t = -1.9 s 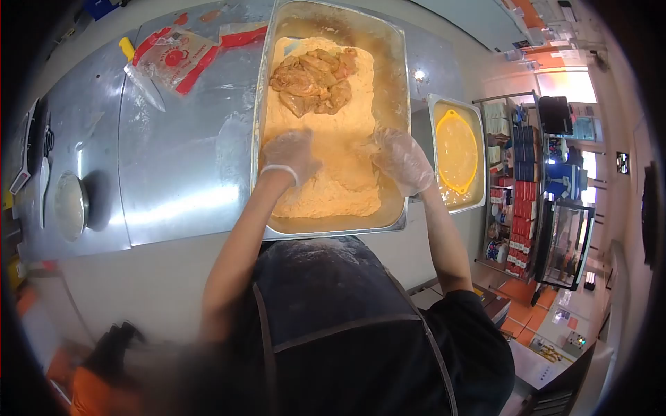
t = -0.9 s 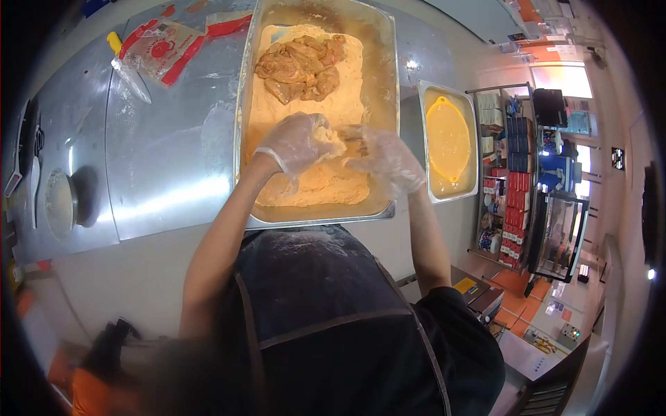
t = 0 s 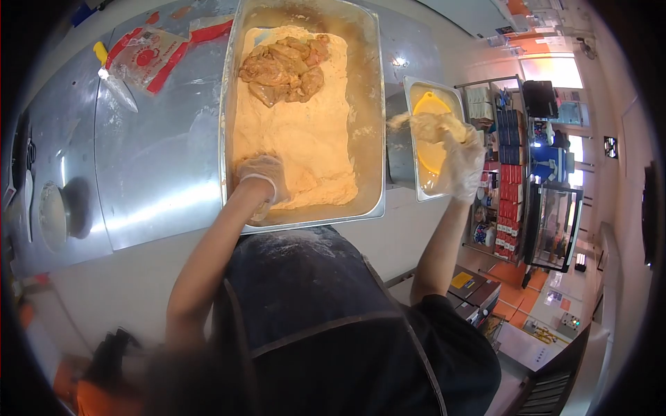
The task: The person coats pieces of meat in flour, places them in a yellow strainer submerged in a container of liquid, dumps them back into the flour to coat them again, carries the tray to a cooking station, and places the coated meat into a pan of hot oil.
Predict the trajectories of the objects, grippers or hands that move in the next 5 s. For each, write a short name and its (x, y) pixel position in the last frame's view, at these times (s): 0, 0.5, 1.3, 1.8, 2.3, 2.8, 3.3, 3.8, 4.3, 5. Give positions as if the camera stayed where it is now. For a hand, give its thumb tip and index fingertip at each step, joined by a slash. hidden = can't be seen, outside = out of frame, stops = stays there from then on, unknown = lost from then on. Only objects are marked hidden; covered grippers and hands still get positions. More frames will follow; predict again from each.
yellow plastic strainer: (432, 135) (432, 135) (432, 135) (432, 135) (432, 135) (432, 135) (432, 135) (435, 134) (430, 134) (448, 134)
flour-coated piece of meat: (431, 127) (459, 119) hidden hidden hidden hidden hidden hidden hidden hidden
flour-coated piece of meat: hidden hidden (312, 141) (432, 114) hidden hidden hidden hidden hidden hidden
left hand: (285, 194)/(270, 168) (287, 193)/(278, 169) (308, 154)/(298, 133) (311, 195)/(310, 185) (300, 169)/(300, 158) (296, 135)/(296, 143) (356, 156)/(350, 140) (306, 179)/(288, 161) (317, 157)/(312, 131) (288, 187)/(283, 187)
right hand: (443, 133)/(448, 124) (449, 112)/(457, 109) (326, 151)/(321, 140) (449, 123)/(445, 118) (426, 134)/(429, 126) (323, 132)/(350, 105) (351, 100)/(384, 88) (448, 158)/(462, 163) (450, 165)/(460, 166) (474, 150)/(473, 159)

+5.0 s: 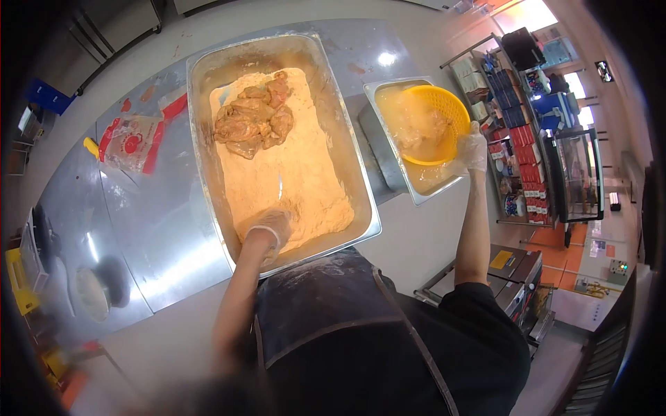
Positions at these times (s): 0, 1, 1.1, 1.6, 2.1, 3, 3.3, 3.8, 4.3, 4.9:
yellow plastic strainer: (432, 125) (466, 113) (457, 116) (462, 107) (465, 98) (274, 100) (413, 89) (427, 141) stops
batch of wet meat pieces: (421, 130) (454, 118) (445, 122) (451, 118) (454, 110) (259, 147) (266, 158) stops
left hand: (285, 228)/(283, 228) (268, 200)/(264, 202) (267, 200)/(262, 202) (258, 199)/(257, 199) (255, 199)/(256, 199) (270, 235)/(269, 233) (274, 219)/(268, 220) (230, 159)/(242, 138) (230, 168)/(211, 159) (270, 206)/(274, 210)
right hand: (463, 133)/(465, 142) (504, 133)/(505, 132) (499, 127)/(499, 126) (508, 106)/(505, 117) (507, 104)/(506, 106) (314, 134)/(313, 142) (444, 127)/(455, 134) (427, 171)/(443, 163) (289, 225)/(283, 211) (304, 197)/(300, 197)

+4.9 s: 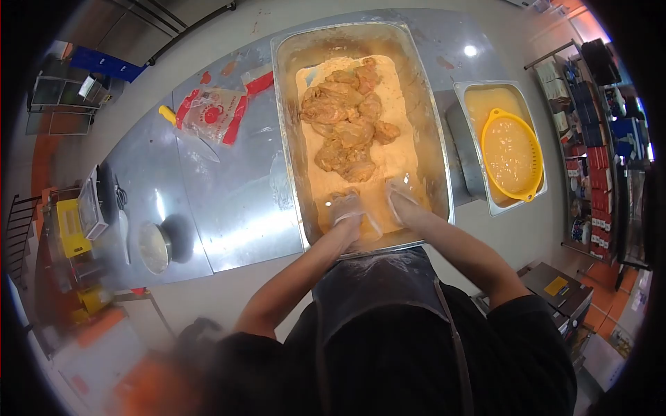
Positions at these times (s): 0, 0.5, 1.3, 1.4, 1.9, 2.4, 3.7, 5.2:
pile of raw meat pieces: (339, 97) (339, 97) (339, 97) (339, 97) (339, 97) (348, 98) (350, 159) (339, 81)
left hand: (350, 191)/(353, 195) (343, 194)/(347, 202) (368, 186)/(372, 191) (347, 161)/(352, 167) (375, 110)/(367, 129) (324, 64)/(323, 80) (315, 162)/(329, 153) (311, 104)/(306, 101)
right hand: (385, 187)/(381, 185) (403, 202)/(402, 202) (379, 200)/(376, 200) (389, 158)/(385, 163) (377, 88)/(379, 86) (353, 63)/(355, 70) (382, 148)/(369, 150) (370, 57)/(373, 57)

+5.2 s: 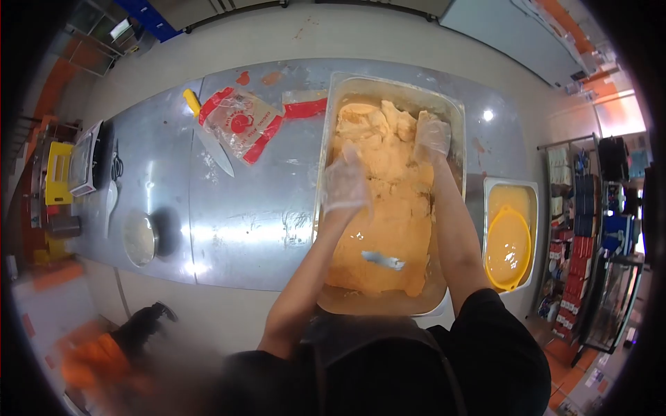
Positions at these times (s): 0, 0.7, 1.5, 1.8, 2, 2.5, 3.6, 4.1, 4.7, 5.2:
pile of raw meat pieces: (383, 140) (372, 160) (425, 232) (425, 232) (425, 232) (377, 202) (382, 142) (389, 150) (396, 151) (396, 151)
left hand: (357, 165)/(351, 157) (352, 210)/(344, 182) (375, 146)/(358, 141) (378, 155)/(355, 145) (359, 199)/(344, 184) (344, 220)/(351, 218) (359, 247)/(356, 247) (343, 192)/(356, 195) (360, 184)/(361, 175) (378, 275)/(371, 275)
right hand: (419, 125)/(421, 126) (368, 124)/(364, 114) (423, 223)/(437, 197) (406, 238)/(410, 222) (432, 208)/(429, 199) (406, 202)/(402, 200) (410, 227)/(407, 226) (418, 205)/(407, 194) (429, 192)/(429, 185) (387, 275)/(386, 274)

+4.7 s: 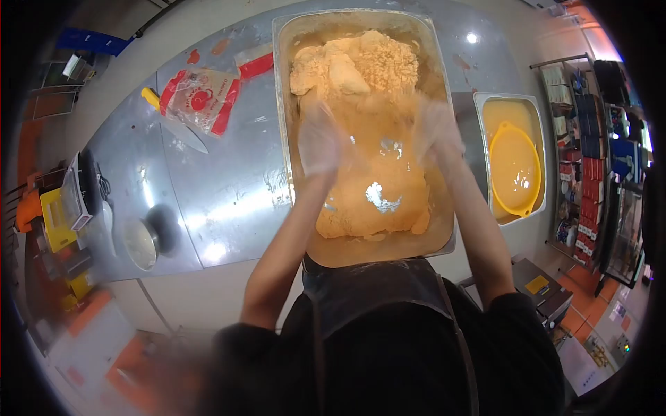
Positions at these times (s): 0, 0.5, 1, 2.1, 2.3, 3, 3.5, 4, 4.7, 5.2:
pile of raw meat pieces: (354, 68) (354, 68) (345, 72) (331, 95) (353, 138) (359, 180) (357, 166) (357, 116) (353, 95) (341, 84)
left hand: (330, 122)/(330, 113) (376, 216)/(369, 217) (345, 161)/(346, 128) (329, 150)/(318, 121) (326, 149)/(314, 119) (341, 222)/(333, 215) (321, 162)/(338, 157) (329, 152)/(340, 150) (338, 154)/(340, 155) (327, 146)/(320, 118)
right hand: (410, 115)/(410, 108) (384, 215)/(384, 214) (394, 48)/(397, 47) (326, 48)/(326, 49) (316, 85)/(317, 85) (397, 134)/(398, 128) (403, 151)/(388, 149) (385, 150)/(374, 147) (401, 139)/(394, 147) (370, 65)/(367, 71)

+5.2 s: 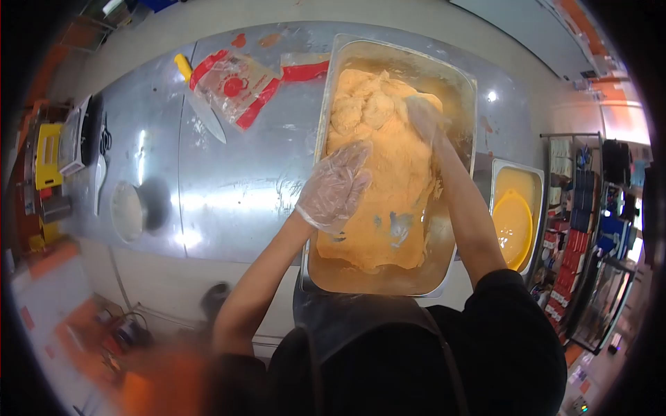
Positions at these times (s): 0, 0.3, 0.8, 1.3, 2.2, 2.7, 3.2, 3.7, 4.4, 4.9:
pile of raw meat pieces: (377, 116) (388, 146) (387, 208) (380, 204) (388, 122) (391, 116) (391, 116) (381, 109) (373, 134) (369, 152)
left hand: (364, 177)/(364, 149) (361, 175)/(360, 142) (366, 176)/(360, 143) (347, 222)/(346, 220) (344, 126)/(360, 122) (372, 221)/(377, 223) (357, 232)/(360, 230) (368, 218)/(372, 191) (353, 212)/(351, 181) (351, 209)/(346, 180)
right hand: (409, 107)/(403, 112) (423, 114)/(418, 110) (370, 156)/(365, 151) (410, 176)/(407, 174) (418, 144)/(414, 136) (399, 221)/(400, 217) (393, 230)/(387, 231) (422, 96)/(429, 98) (390, 85)/(387, 85) (365, 113)/(363, 107)

